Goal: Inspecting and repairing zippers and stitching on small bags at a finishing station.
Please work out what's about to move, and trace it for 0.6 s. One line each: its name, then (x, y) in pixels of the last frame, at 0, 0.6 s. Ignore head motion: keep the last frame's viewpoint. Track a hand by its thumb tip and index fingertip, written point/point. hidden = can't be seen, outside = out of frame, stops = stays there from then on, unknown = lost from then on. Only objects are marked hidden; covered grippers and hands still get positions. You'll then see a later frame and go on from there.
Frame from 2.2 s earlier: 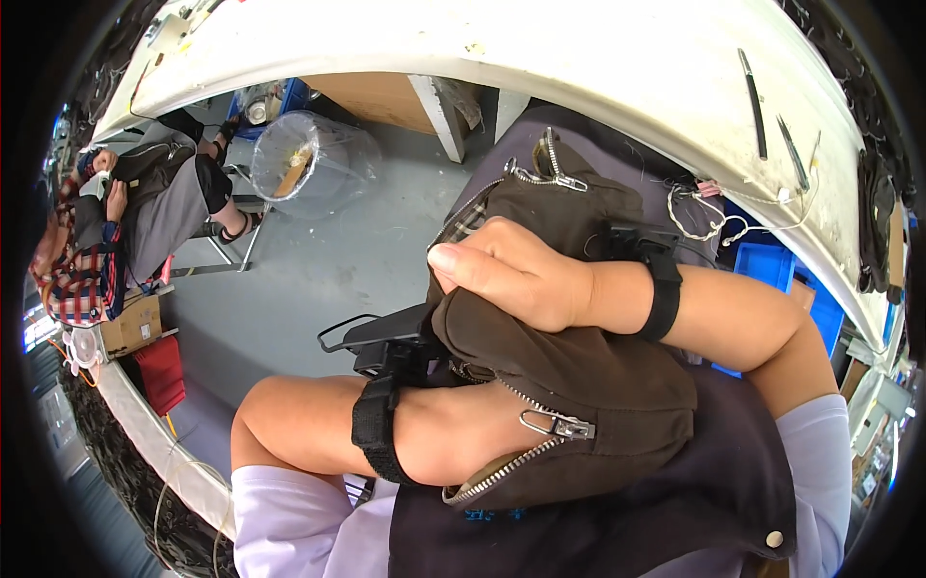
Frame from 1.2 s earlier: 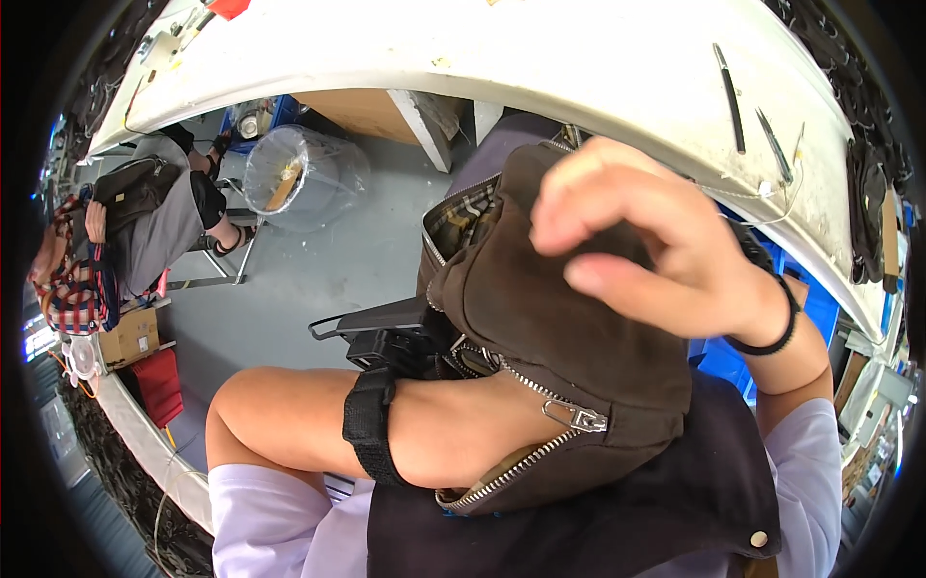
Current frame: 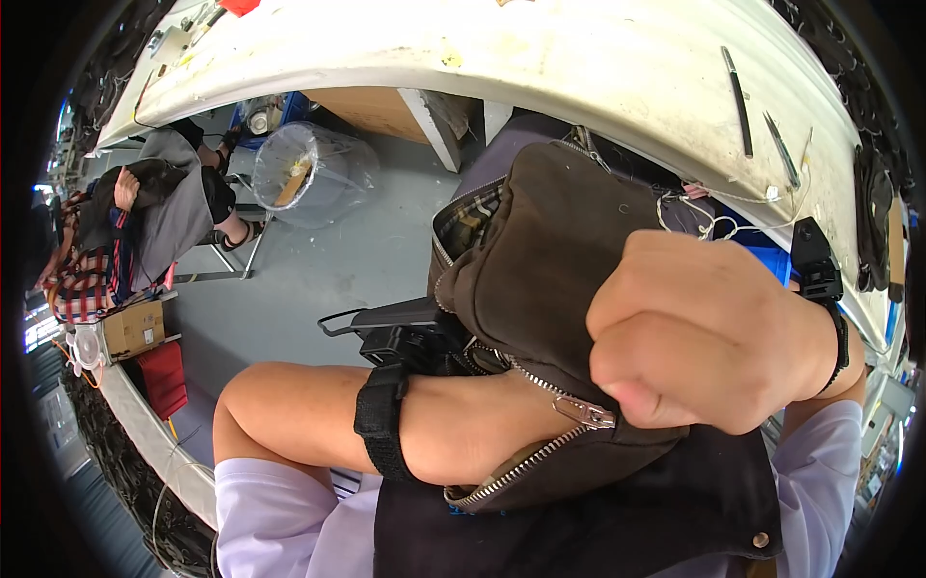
dark brown zippered bag: (557, 311) (443, 237)
left hand: (567, 446)/(602, 434) (462, 284)/(459, 181)
right hand: (619, 355)/(627, 355) (668, 268)/(666, 204)

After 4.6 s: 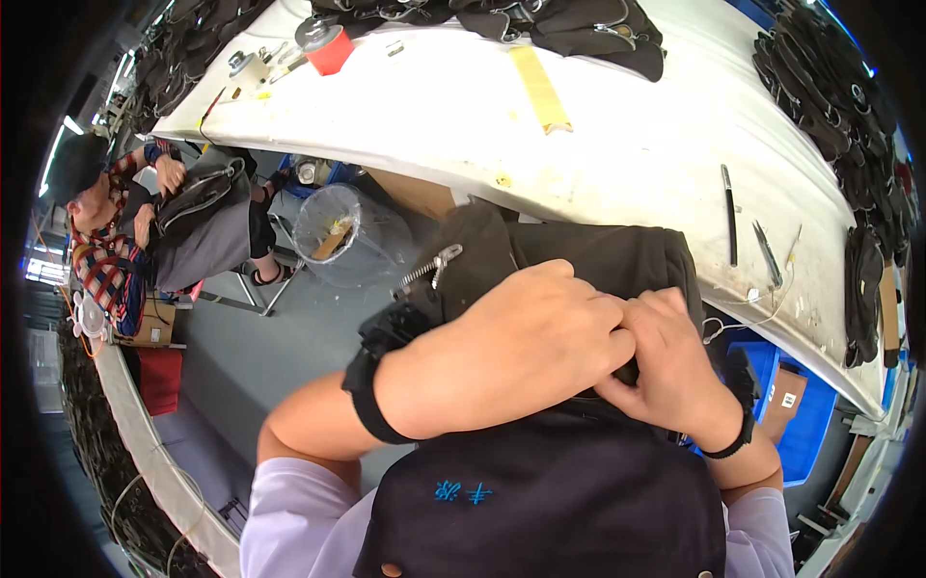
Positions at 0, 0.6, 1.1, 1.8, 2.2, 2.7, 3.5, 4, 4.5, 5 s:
dark brown zippered bag: (579, 260) (527, 276) (552, 275) (573, 262) (607, 230) (607, 248) (542, 325) (528, 330) (487, 297) (477, 278)
left hand: (583, 355)/(588, 348) (484, 306)/(413, 242) (462, 300)/(449, 276) (522, 243)/(518, 195) (583, 403)/(581, 359) (578, 410)/(584, 358) (515, 350)/(527, 298) (505, 410)/(535, 341) (363, 254)/(410, 226) (347, 287)/(415, 235)
right hand: (603, 378)/(606, 291) (650, 334)/(648, 281) (623, 341)/(632, 295) (636, 259)/(599, 250) (679, 109)/(644, 106) (687, 125)/(650, 120) (591, 338)/(578, 315) (575, 400)/(592, 371) (542, 401)/(570, 386) (539, 386)/(566, 373)

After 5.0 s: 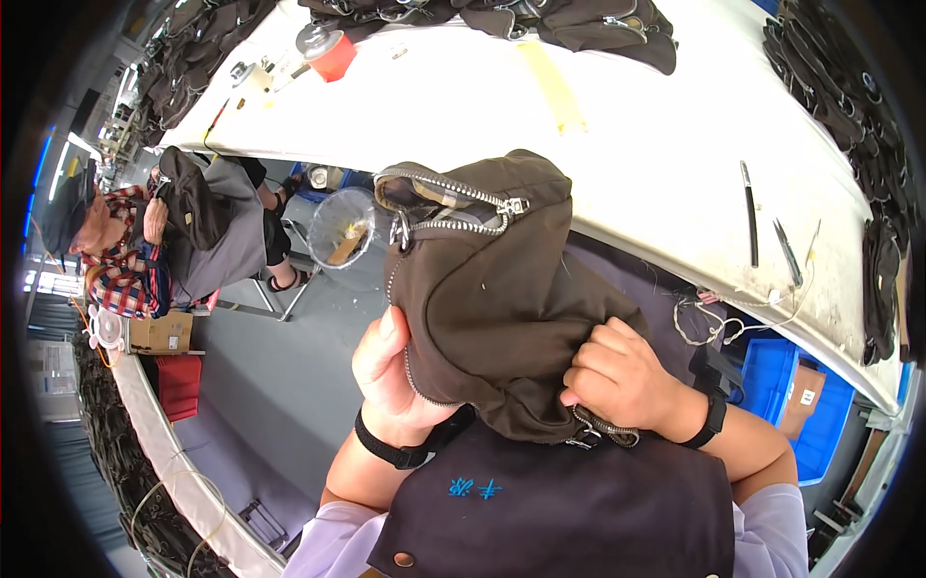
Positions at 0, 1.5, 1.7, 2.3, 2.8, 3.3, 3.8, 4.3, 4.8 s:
dark brown zippered bag: (492, 296) (559, 312) (566, 309) (502, 281) (476, 253) (475, 242) (447, 237) (336, 265) (305, 256)
left hand: (358, 314)/(425, 259) (592, 396)/(604, 353) (557, 378)/(589, 316) (395, 294)/(436, 249) (472, 340)/(485, 288) (509, 368)/(529, 288) (357, 300)/(483, 232) (353, 315)/(362, 259) (332, 285)/(341, 256)
right hand: (558, 399)/(585, 386) (610, 363)/(635, 369) (624, 359)/(645, 367) (657, 357)/(669, 365) (640, 344)/(642, 335) (561, 372)/(563, 283) (605, 276)/(615, 265) (454, 303)/(424, 262) (467, 323)/(447, 298)

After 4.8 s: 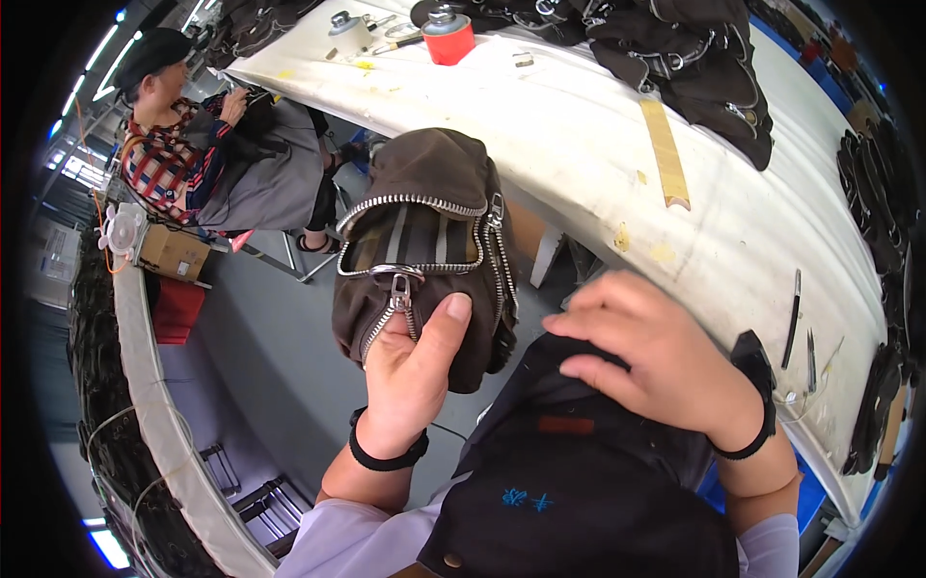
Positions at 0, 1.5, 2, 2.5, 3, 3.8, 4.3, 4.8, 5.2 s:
dark brown zippered bag: (427, 253) (514, 281) (465, 271) (441, 279) (486, 300) (581, 320) (571, 360) (519, 401) (532, 434)
left hand: (454, 295)/(466, 266) (560, 349)/(564, 307) (358, 250)/(413, 212) (311, 223)/(346, 192) (315, 244)/(383, 216) (523, 377)/(522, 356) (597, 408)/(611, 344) (567, 437)/(570, 381) (611, 434)/(616, 383)
right hand: (574, 369)/(565, 342) (593, 305)/(600, 299) (633, 320)/(632, 325) (537, 398)/(562, 358) (591, 318)/(598, 355) (624, 354)/(648, 371) (522, 468)/(539, 468) (623, 383)/(618, 340) (589, 353)/(586, 374)

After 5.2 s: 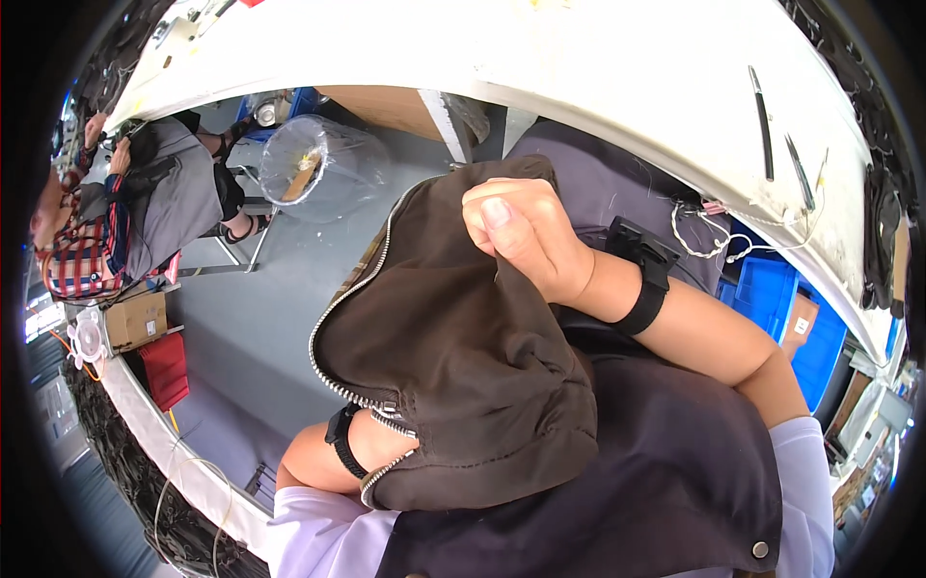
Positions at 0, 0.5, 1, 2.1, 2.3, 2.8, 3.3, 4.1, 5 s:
dark brown zippered bag: (456, 340) (429, 312) (402, 291) (394, 261) (451, 260) (529, 243) (583, 248) (618, 241) (594, 234)
left hand: (560, 309)/(551, 238) (473, 301)/(475, 216) (464, 286)/(460, 191) (485, 268)/(480, 153) (549, 259)/(578, 211) (645, 371)/(688, 295) (485, 283)/(461, 229) (579, 298)/(574, 270) (590, 349)/(610, 325)
right hand: (481, 211)/(500, 238) (451, 185)/(484, 222) (446, 165)/(481, 204) (443, 258)/(415, 152) (530, 202)/(530, 166) (571, 453)/(546, 358) (685, 419)/(711, 345) (718, 281)/(738, 256) (655, 263)/(656, 227)

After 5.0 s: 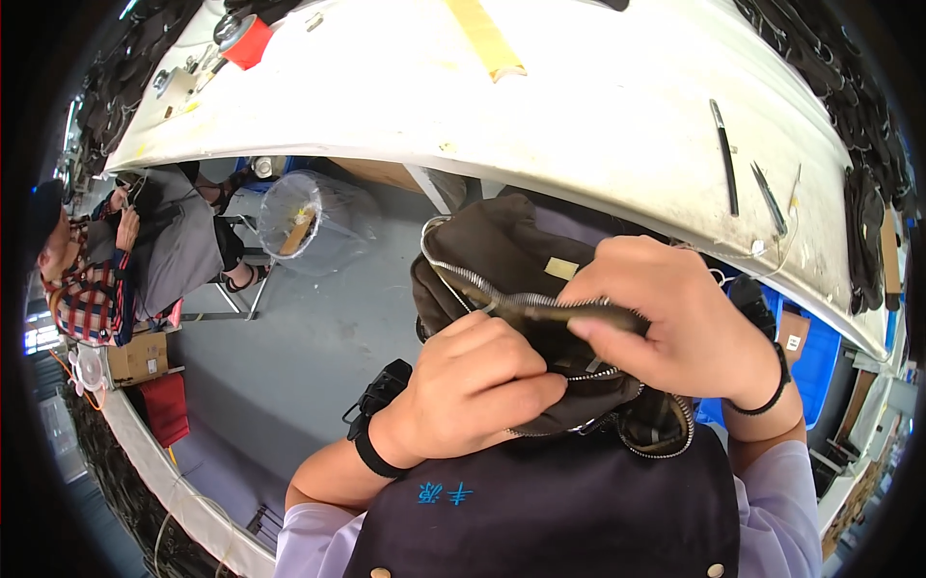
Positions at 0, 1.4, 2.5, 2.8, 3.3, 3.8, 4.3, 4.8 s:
dark brown zippered bag: (535, 303) (383, 232) (403, 276) (439, 264) (440, 266) (423, 308) (469, 347) (468, 359)
left hand: (540, 401)/(553, 381) (309, 369)/(351, 276) (309, 287)/(391, 188) (325, 370)/(402, 242) (310, 305)/(351, 244) (302, 385)/(347, 268) (474, 431)/(466, 371) (493, 442)/(477, 389)
right hand: (590, 325)/(589, 294) (552, 368)/(562, 336) (467, 304)/(485, 215) (532, 150)/(513, 180) (590, 23)/(540, 40) (523, 415)/(551, 348) (531, 469)/(559, 409) (522, 426)/(529, 356)

